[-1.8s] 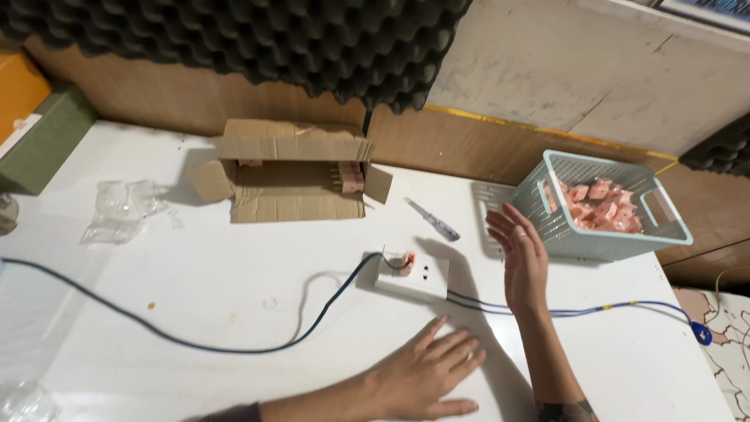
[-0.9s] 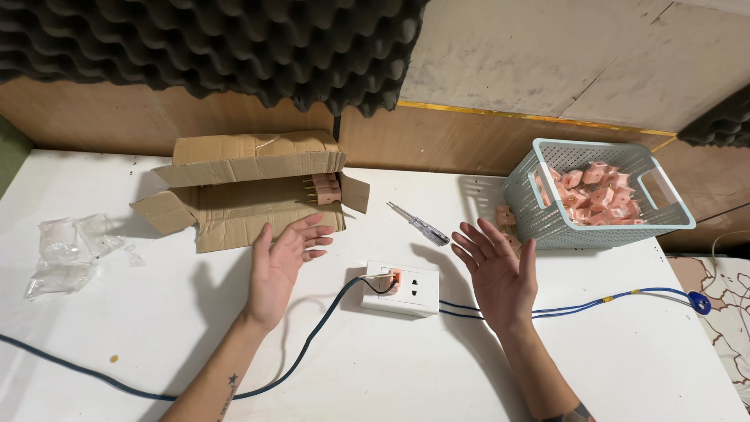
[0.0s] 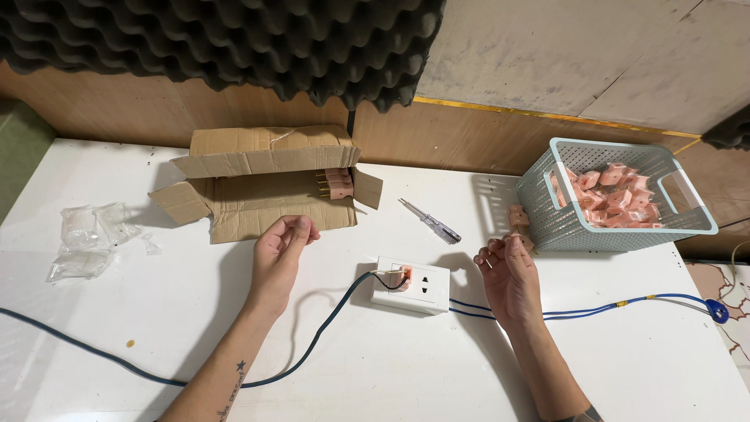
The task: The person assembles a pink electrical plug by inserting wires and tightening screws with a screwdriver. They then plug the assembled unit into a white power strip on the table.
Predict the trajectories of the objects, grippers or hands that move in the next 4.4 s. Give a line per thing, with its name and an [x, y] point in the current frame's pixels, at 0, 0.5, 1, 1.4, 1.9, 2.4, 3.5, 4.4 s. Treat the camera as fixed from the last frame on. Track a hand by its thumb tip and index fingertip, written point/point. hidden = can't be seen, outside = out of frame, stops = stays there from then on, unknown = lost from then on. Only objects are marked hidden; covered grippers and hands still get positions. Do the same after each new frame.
pink electrical plug with dark cord: [400, 278] [400, 278] [400, 278] [400, 278] [400, 278] [400, 278] [401, 277] [431, 277]
left hand: [305, 220]/[312, 225] [273, 212]/[279, 259] [285, 214]/[288, 265] [272, 224]/[295, 279] [303, 230]/[304, 284] [340, 247]/[341, 244] [405, 308]/[407, 264] [394, 317]/[391, 264]
right hand: [515, 238]/[505, 244] [538, 236]/[522, 276] [533, 233]/[513, 272] [547, 243]/[508, 289] [543, 247]/[508, 292] [503, 243]/[476, 250] [403, 283]/[404, 265] [430, 275]/[428, 262]

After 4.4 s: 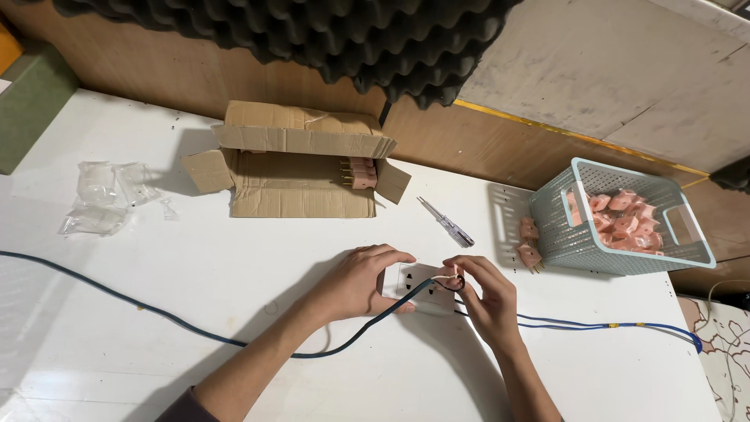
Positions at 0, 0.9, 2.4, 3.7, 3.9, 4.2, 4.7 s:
pink electrical plug with dark cord: [451, 278] [435, 284] [446, 283] stops
left hand: [413, 312]/[412, 260] [413, 310]/[413, 261] [279, 179]/[336, 179] [314, 193]/[285, 225] [311, 201]/[278, 230] [309, 214]/[279, 231] [321, 194]/[301, 237]
right hand: [451, 276]/[449, 263] [436, 287]/[437, 275] [593, 259]/[543, 227] [540, 245]/[559, 274] [537, 256]/[561, 292] [532, 262]/[560, 296] [525, 264]/[553, 295]

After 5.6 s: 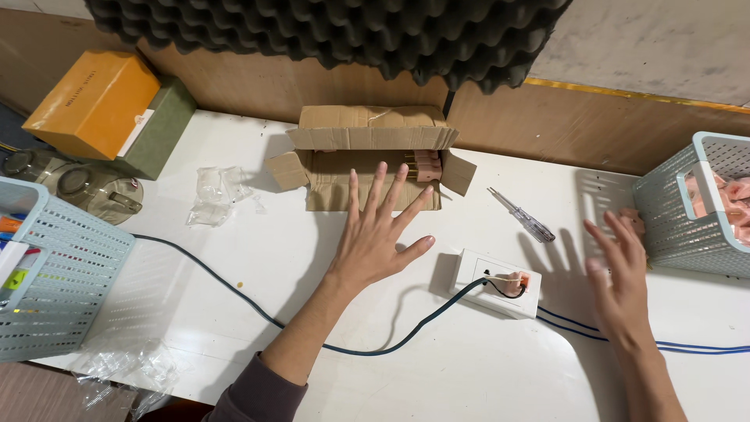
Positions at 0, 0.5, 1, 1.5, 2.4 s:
left hand: [434, 240]/[432, 188] [425, 225]/[418, 200] [388, 196]/[385, 228] [439, 236]/[437, 187] [438, 236]/[428, 190]
right hand: [591, 260]/[587, 227] [582, 262]/[598, 224] [564, 255]/[562, 236] [546, 263]/[571, 218] [553, 264]/[577, 220]

